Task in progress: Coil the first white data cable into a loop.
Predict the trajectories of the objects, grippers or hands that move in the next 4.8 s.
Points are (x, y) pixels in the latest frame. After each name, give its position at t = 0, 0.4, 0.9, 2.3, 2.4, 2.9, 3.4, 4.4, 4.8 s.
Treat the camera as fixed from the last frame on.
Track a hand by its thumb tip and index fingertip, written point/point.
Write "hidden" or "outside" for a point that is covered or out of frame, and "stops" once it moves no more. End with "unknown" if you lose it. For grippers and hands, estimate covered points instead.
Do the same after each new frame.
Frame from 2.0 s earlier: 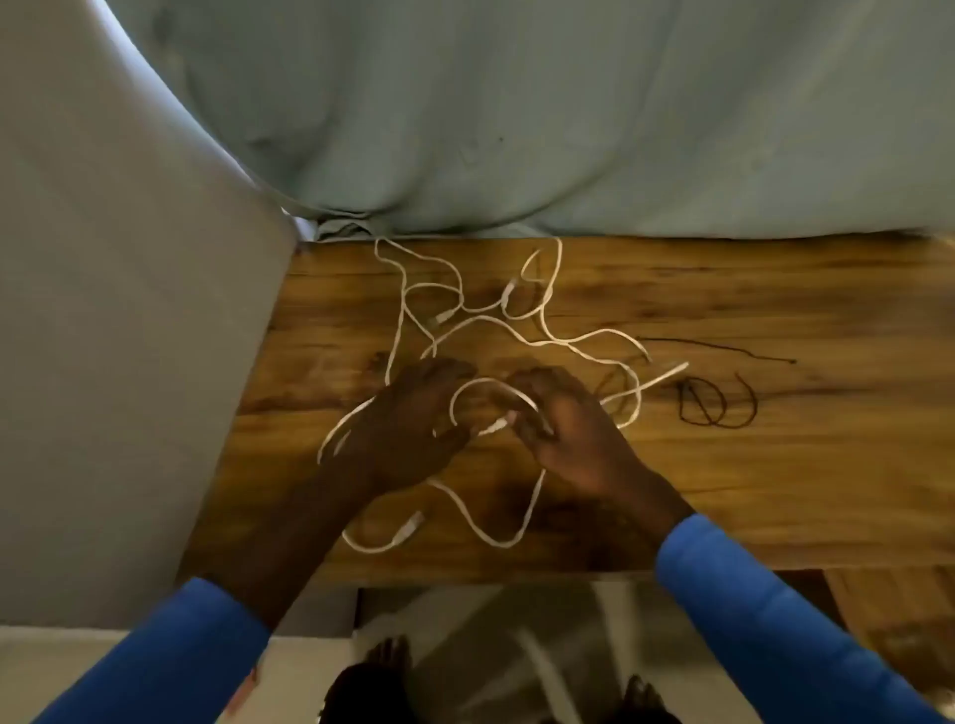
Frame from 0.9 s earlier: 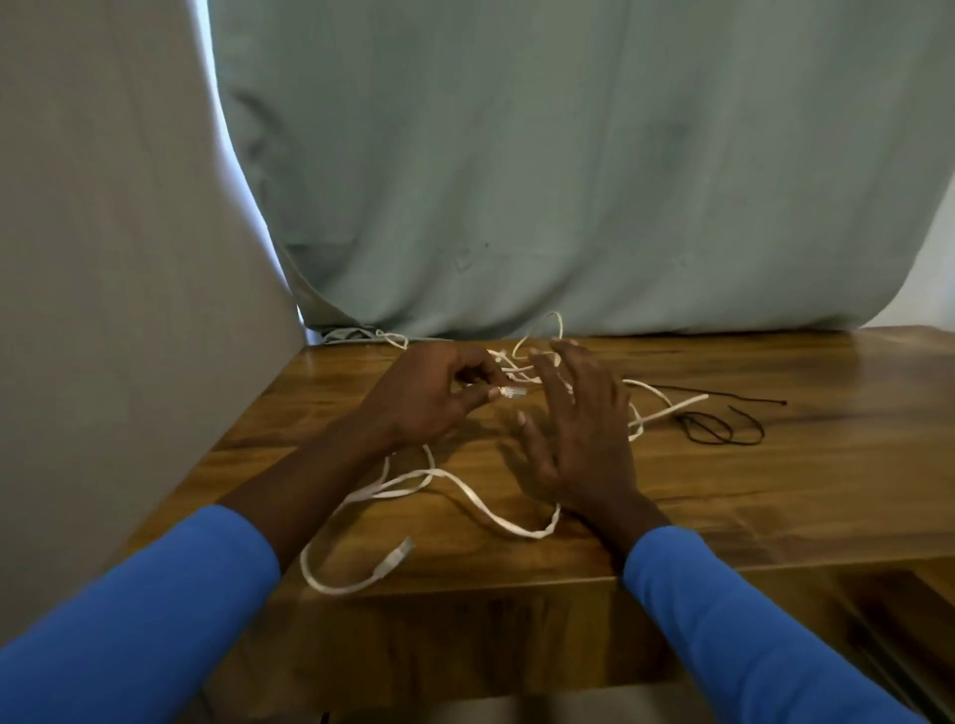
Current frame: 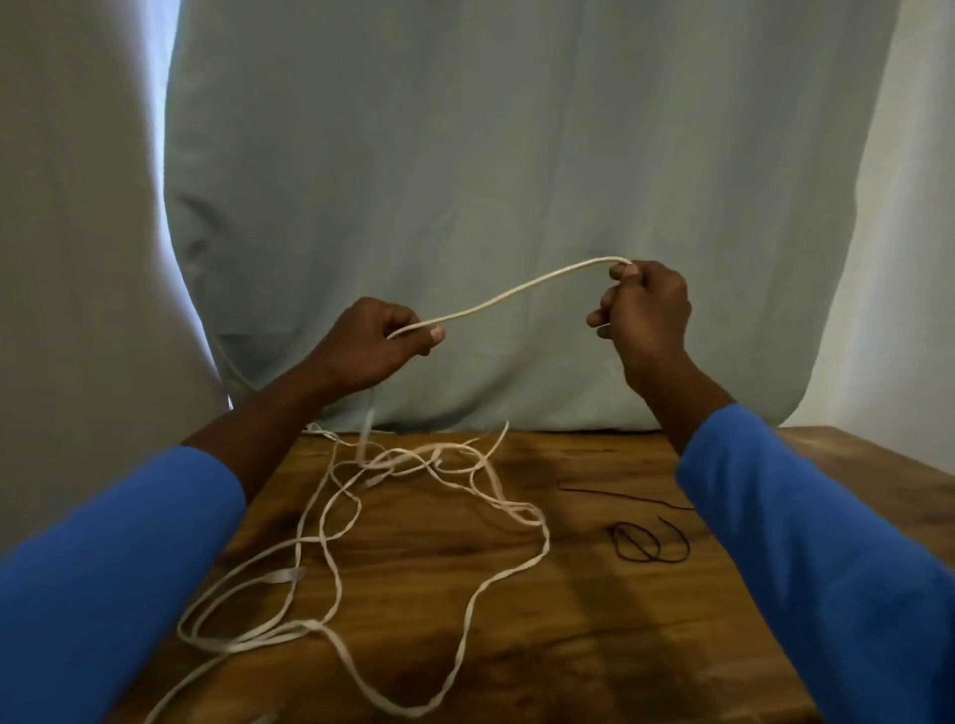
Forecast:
white data cable: (515, 291) (497, 354) (516, 369) (579, 491) (569, 500) outside (603, 533) (599, 552) (596, 538)
left hand: (443, 331)/(429, 353) (461, 325)/(467, 359) (496, 293)/(499, 290) (514, 473)/(496, 496) (505, 469)/(497, 478) (566, 461)/(561, 437) (587, 483)/(571, 463) (598, 511)/(615, 501) (619, 544)/(640, 527)
right hand: (636, 277)/(608, 275) (543, 396)/(560, 358) (469, 378)/(459, 427) (620, 486)/(617, 511) (618, 478)/(614, 504) (631, 502)/(623, 497) (665, 486)/(657, 491) (721, 377)/(719, 366) (644, 433)/(634, 441)

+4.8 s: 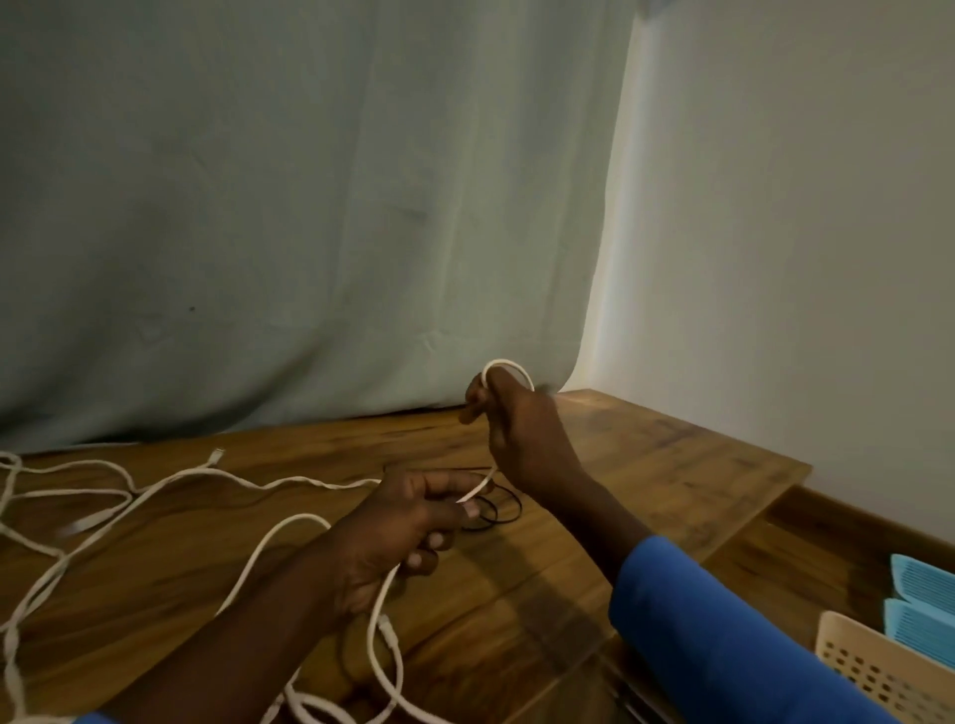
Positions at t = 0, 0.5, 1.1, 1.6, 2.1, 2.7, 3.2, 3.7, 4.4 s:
white data cable: (448, 515) (437, 593) (439, 579) (395, 499) (399, 550) (402, 542) (445, 481) (427, 544) (358, 501)
left hand: (474, 514)/(493, 490) (439, 454)/(429, 452) (435, 520)/(446, 511) (355, 481)/(382, 483) (397, 471)/(410, 493) (402, 477)/(404, 493) (395, 526)/(412, 507) (439, 551)/(445, 546) (374, 455)/(375, 484)
right hand: (487, 391)/(478, 401) (469, 439)/(468, 495) (500, 460)/(514, 480) (472, 446)/(465, 489) (435, 465)/(435, 497) (450, 476)/(466, 501) (559, 437)/(568, 441) (447, 433)/(425, 450) (341, 545)/(359, 539)

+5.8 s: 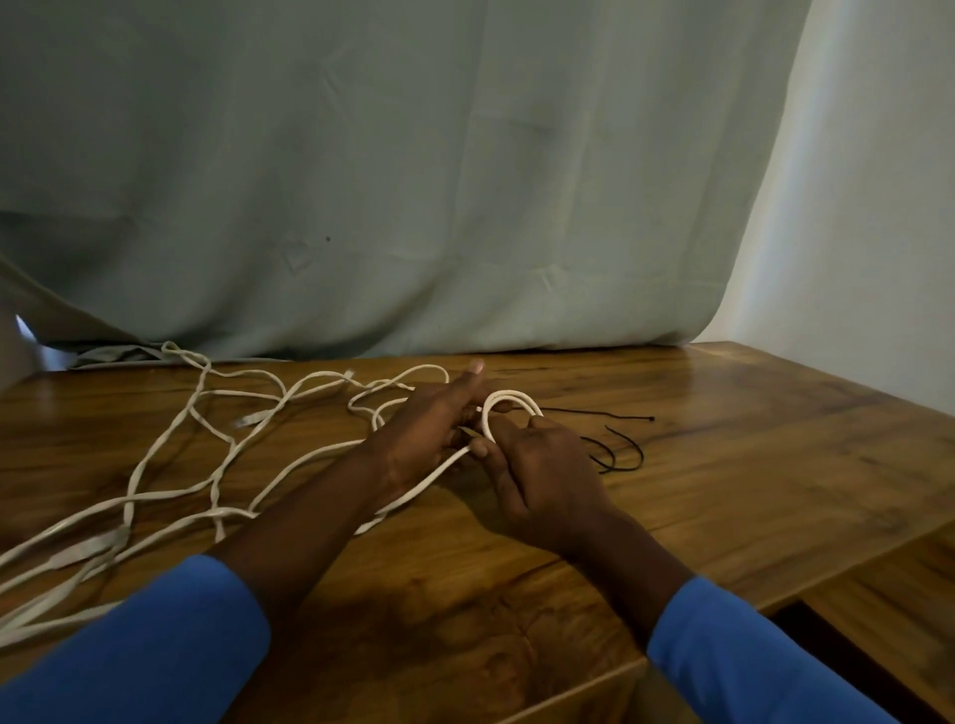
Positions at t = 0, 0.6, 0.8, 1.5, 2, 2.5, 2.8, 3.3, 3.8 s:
white data cable: (488, 422) (480, 436) (491, 448) (549, 342) (514, 315) (573, 316) (516, 325) (488, 385) (469, 383)
left hand: (484, 362)/(507, 414) (480, 374)/(434, 391) (494, 382)/(463, 400) (502, 381)/(452, 295) (445, 387)/(446, 332) (483, 430)/(468, 429) (519, 430)/(485, 437) (453, 365)/(441, 336) (452, 364)/(473, 370)
right hand: (475, 437)/(475, 433) (508, 401)/(523, 447) (528, 397)/(547, 441) (610, 314)/(629, 349) (583, 287)/(594, 318) (646, 249)/(630, 273) (578, 292)/(581, 315) (505, 352)/(514, 382) (508, 337)/(541, 366)

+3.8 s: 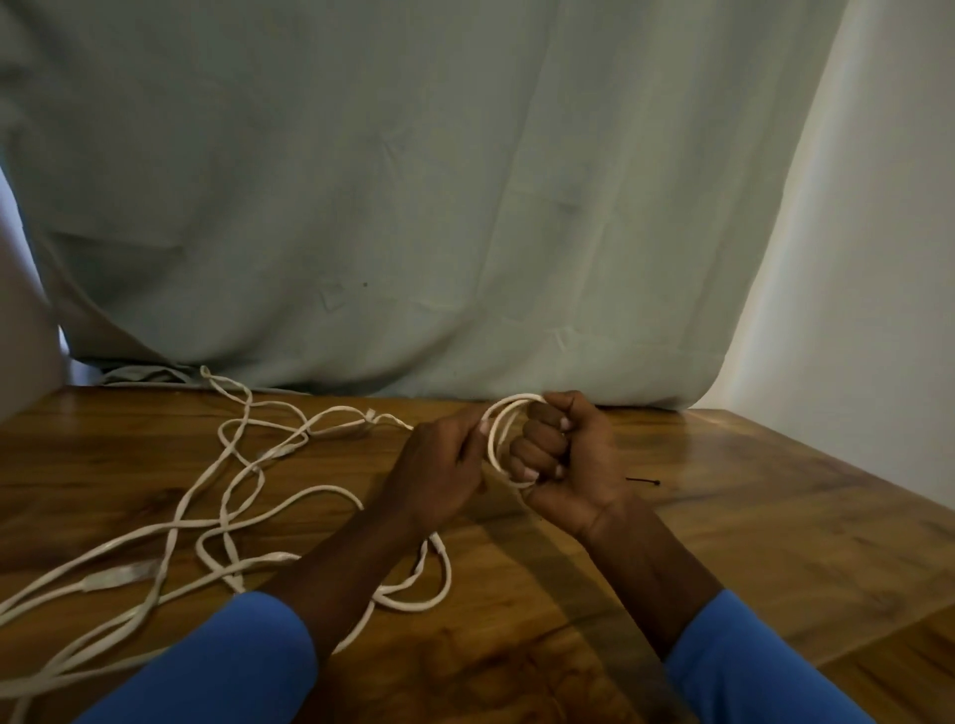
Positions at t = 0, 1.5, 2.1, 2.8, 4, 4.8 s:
white data cable: (500, 437) (459, 469) (473, 468) (477, 454) (534, 433) (477, 482)
left hand: (485, 418)/(502, 424) (468, 436)/(478, 426) (473, 466)/(482, 454) (482, 435)/(464, 423) (502, 492)/(504, 487) (495, 432)/(482, 377)
right hand: (541, 398)/(571, 428) (488, 421)/(507, 455) (506, 418)/(518, 451) (518, 405)/(520, 441) (584, 402)/(570, 421) (498, 410)/(499, 447)

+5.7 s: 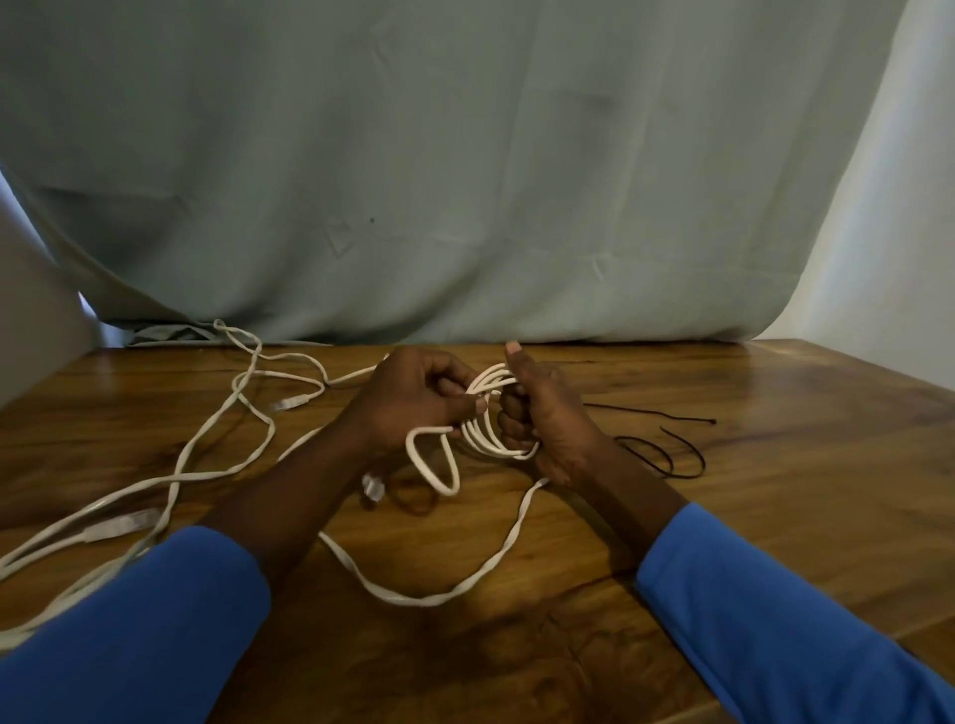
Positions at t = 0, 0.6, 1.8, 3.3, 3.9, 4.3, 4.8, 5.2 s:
white data cable: (482, 421) (483, 431) (478, 448) (456, 425) (494, 406) (520, 386) (620, 360) (549, 359)
left hand: (484, 405)/(483, 391) (493, 377)/(498, 386) (473, 405)/(476, 380) (437, 302)/(424, 343) (482, 385)/(494, 387) (504, 406)/(480, 447) (502, 407)/(500, 454) (501, 291)/(494, 301)
right hand: (511, 346)/(522, 392) (513, 343)/(510, 397) (492, 356)/(488, 402) (454, 385)/(466, 424) (533, 345)/(542, 381) (568, 338)/(573, 370) (684, 348)/(669, 367) (590, 308)/(565, 351)

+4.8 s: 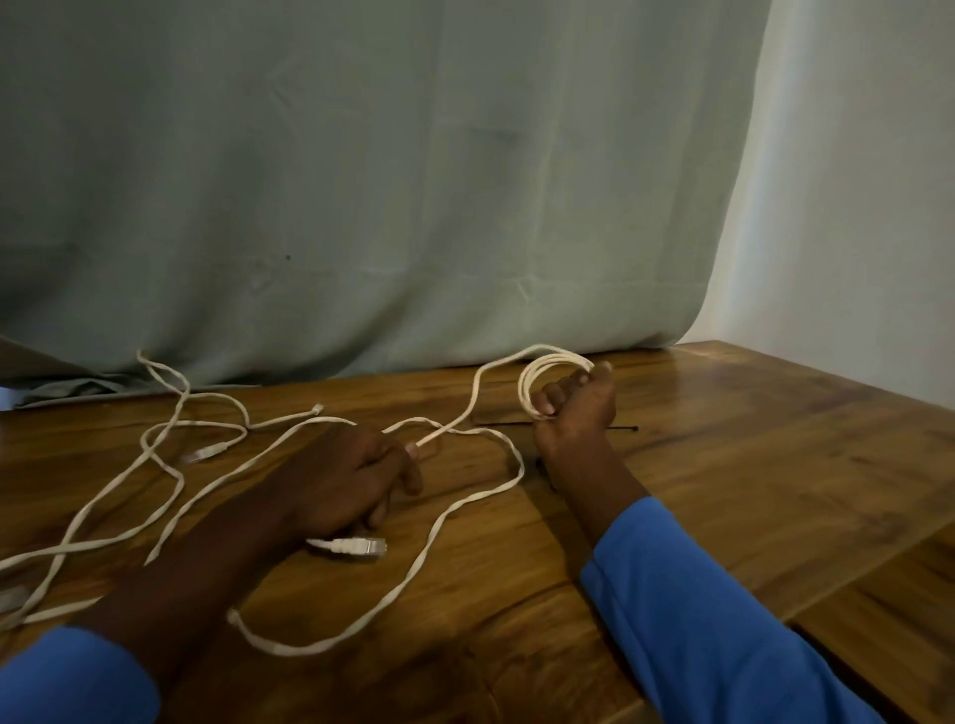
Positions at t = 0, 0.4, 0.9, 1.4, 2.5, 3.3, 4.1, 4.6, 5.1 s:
white data cable: (534, 381) (461, 386) (445, 396) (452, 391) (383, 416) (423, 426) (459, 407) (456, 395) (422, 413)
left hand: (420, 439)/(422, 486) (401, 327)/(404, 334) (416, 406)/(430, 409) (464, 465)/(474, 443) (366, 411)/(383, 385) (394, 419)/(390, 406) (439, 489)/(470, 434) (452, 461)/(453, 454) (441, 457)/(440, 454)
right hand: (597, 363)/(582, 382) (499, 333)/(478, 377) (483, 344)/(487, 380) (508, 342)/(493, 375) (392, 391)/(402, 435) (452, 369)/(450, 402) (506, 365)/(495, 388) (502, 354)/(478, 383) (446, 364)/(392, 408)

